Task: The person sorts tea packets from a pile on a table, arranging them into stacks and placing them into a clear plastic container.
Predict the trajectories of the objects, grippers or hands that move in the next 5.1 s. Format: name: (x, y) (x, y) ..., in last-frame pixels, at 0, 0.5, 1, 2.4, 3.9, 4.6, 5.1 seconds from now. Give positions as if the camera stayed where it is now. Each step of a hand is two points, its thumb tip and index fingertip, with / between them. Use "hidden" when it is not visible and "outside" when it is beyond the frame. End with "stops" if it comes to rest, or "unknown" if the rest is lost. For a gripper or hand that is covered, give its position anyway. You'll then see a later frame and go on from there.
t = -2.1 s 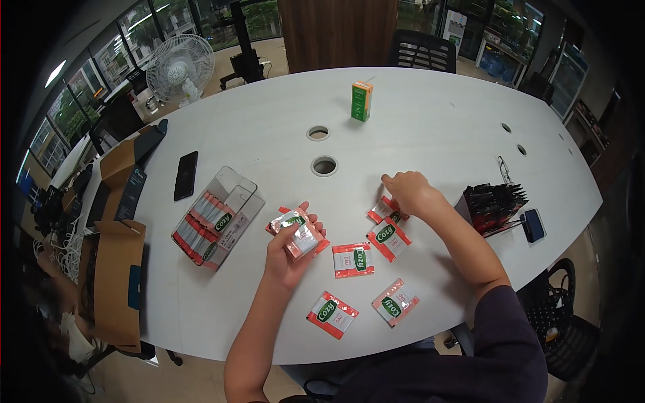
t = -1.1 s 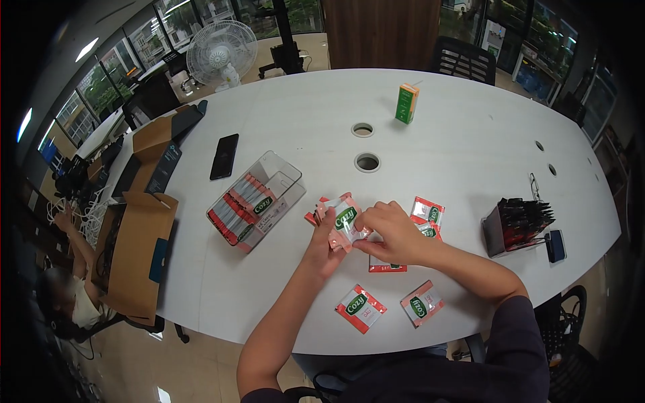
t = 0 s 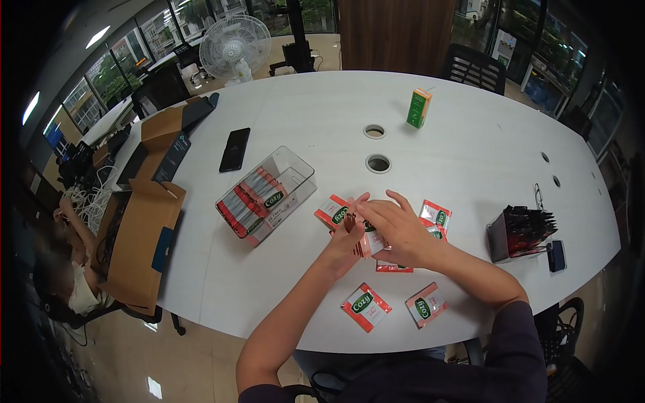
stack of pink Cozy tea packets: (367, 234) (364, 232) (377, 235) (348, 232) (350, 230) (315, 207) (306, 200)
left hand: (361, 220)/(368, 198) (364, 223)/(364, 193) (378, 238)/(380, 208) (354, 206)/(362, 213) (345, 207)/(357, 207) (310, 193)/(321, 178) (309, 200)/(311, 181)
right hand: (374, 254)/(354, 211) (367, 255)/(360, 209) (392, 253)/(380, 236) (296, 213)/(274, 199) (282, 206)/(258, 180) (368, 204)/(353, 196) (358, 212)/(342, 202)

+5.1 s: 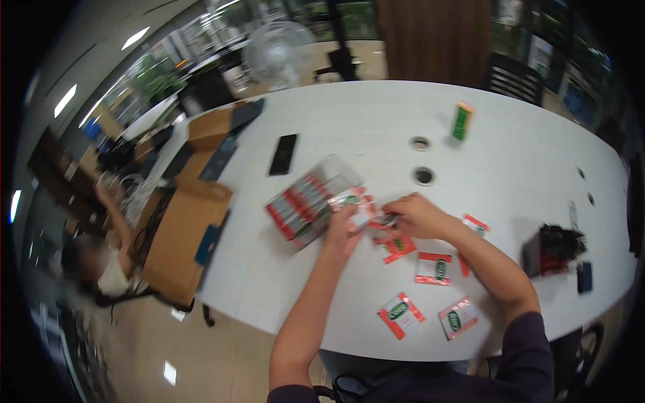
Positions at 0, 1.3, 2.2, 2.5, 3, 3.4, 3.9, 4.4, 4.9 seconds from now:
stack of pink Cozy tea packets: (353, 208) (367, 211) (361, 216) (361, 218) (359, 217) (379, 219) stops
red Cozy tea packet with fruit picture on back: (384, 221) (398, 198) (403, 200) stops
red Cozy tea packet: (475, 226) (475, 226) (475, 226) (475, 226) (475, 226) (470, 237) (456, 224) hidden hidden
red Cozy tea packet: (466, 263) (466, 263) (466, 263) (466, 263) (466, 263) (466, 263) (448, 238) (424, 236) (414, 222)
left hand: (356, 209)/(359, 190) (365, 206)/(369, 189) (365, 218)/(366, 192) (370, 214)/(368, 192) (371, 213)/(366, 196) (390, 223)/(376, 191) (420, 244)/(417, 211) (415, 236)/(423, 238) (407, 227)/(416, 224)
right hand: (402, 223)/(388, 212) (414, 195)/(410, 175) (417, 186)/(415, 172) (450, 169)/(445, 153) (471, 220)/(465, 201) (469, 243)/(462, 216) (458, 229)/(452, 224) (456, 227)/(448, 223) (426, 232)/(422, 193)

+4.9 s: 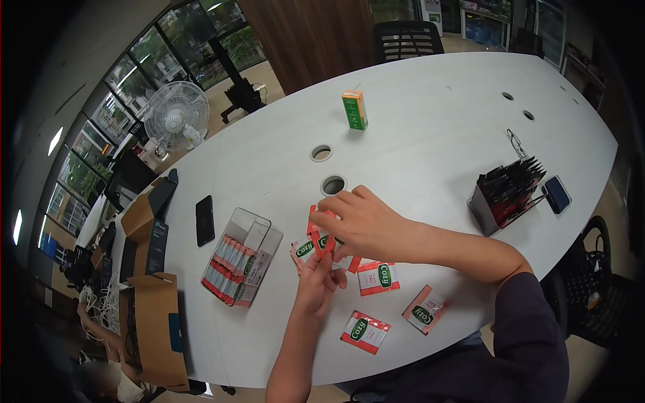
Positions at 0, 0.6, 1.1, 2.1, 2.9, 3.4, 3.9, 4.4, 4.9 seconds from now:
pale pink Cozy tea packet: hidden hidden hidden hidden hidden hidden hidden (309, 243) (285, 215)
red Cozy tea packet: (330, 245) (329, 251) (332, 267) hidden hidden hidden hidden hidden hidden
red Cozy tea packet: (378, 277) (378, 277) (378, 277) (335, 268) (320, 263) hidden hidden hidden hidden
red Cozy tea packet: (365, 331) (365, 331) (365, 331) (365, 331) (322, 257) (307, 259) (280, 261) (287, 260) (291, 256)
left hand: (324, 253)/(334, 244) (333, 255)/(340, 239) (320, 258)/(328, 236) (316, 261)/(334, 235) (305, 254)/(312, 232) (296, 259)/(291, 227) (269, 253)/(266, 230) (279, 250)/(275, 231) (281, 249)/(276, 230)
right hand: (341, 253)/(317, 219) (346, 259)/(305, 246) (342, 280)/(311, 250) (355, 282)/(342, 282) (336, 275)/(328, 273) (310, 240)/(305, 229) (312, 262)/(299, 246) (316, 248)/(303, 233) (288, 199)/(286, 197)

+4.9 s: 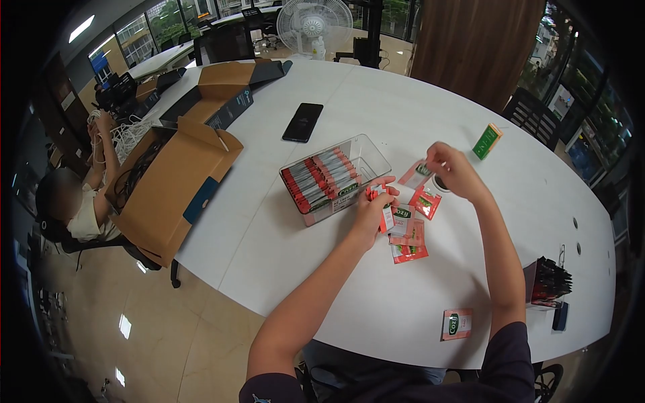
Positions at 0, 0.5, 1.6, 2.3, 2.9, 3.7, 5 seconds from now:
pale pink Cozy tea packet: (416, 174) (347, 185) (342, 190) (339, 192) (337, 191) (340, 191) hidden
red Cozy tea packet: (383, 210) (385, 218) (389, 220) (388, 221) (389, 221) (390, 221) (376, 216)
left hand: (391, 198)/(393, 179) (389, 190)/(386, 186) (393, 189)/(390, 186) (390, 189)/(392, 191) (392, 187)/(392, 183) (389, 186)/(391, 187) (374, 182)/(393, 174)
right hand: (429, 164)/(430, 162) (361, 177)/(355, 175) (356, 188)/(349, 187) (357, 185)/(345, 187) (354, 186)/(345, 184) (354, 187)/(345, 188) (395, 235)/(353, 171)

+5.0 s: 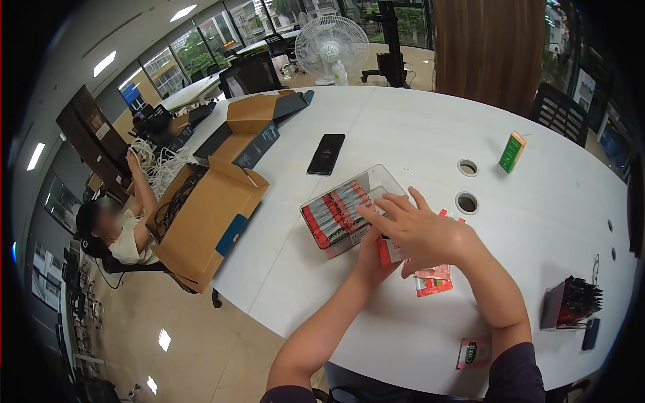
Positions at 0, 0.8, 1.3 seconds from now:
red Cozy tea packet: (390, 249) (389, 206) (394, 200)
left hand: (384, 216)/(405, 207) (388, 212)/(399, 195) (399, 213)/(400, 202)
right hand: (408, 267)/(361, 209) (407, 221)/(372, 173) (407, 228)/(372, 169)

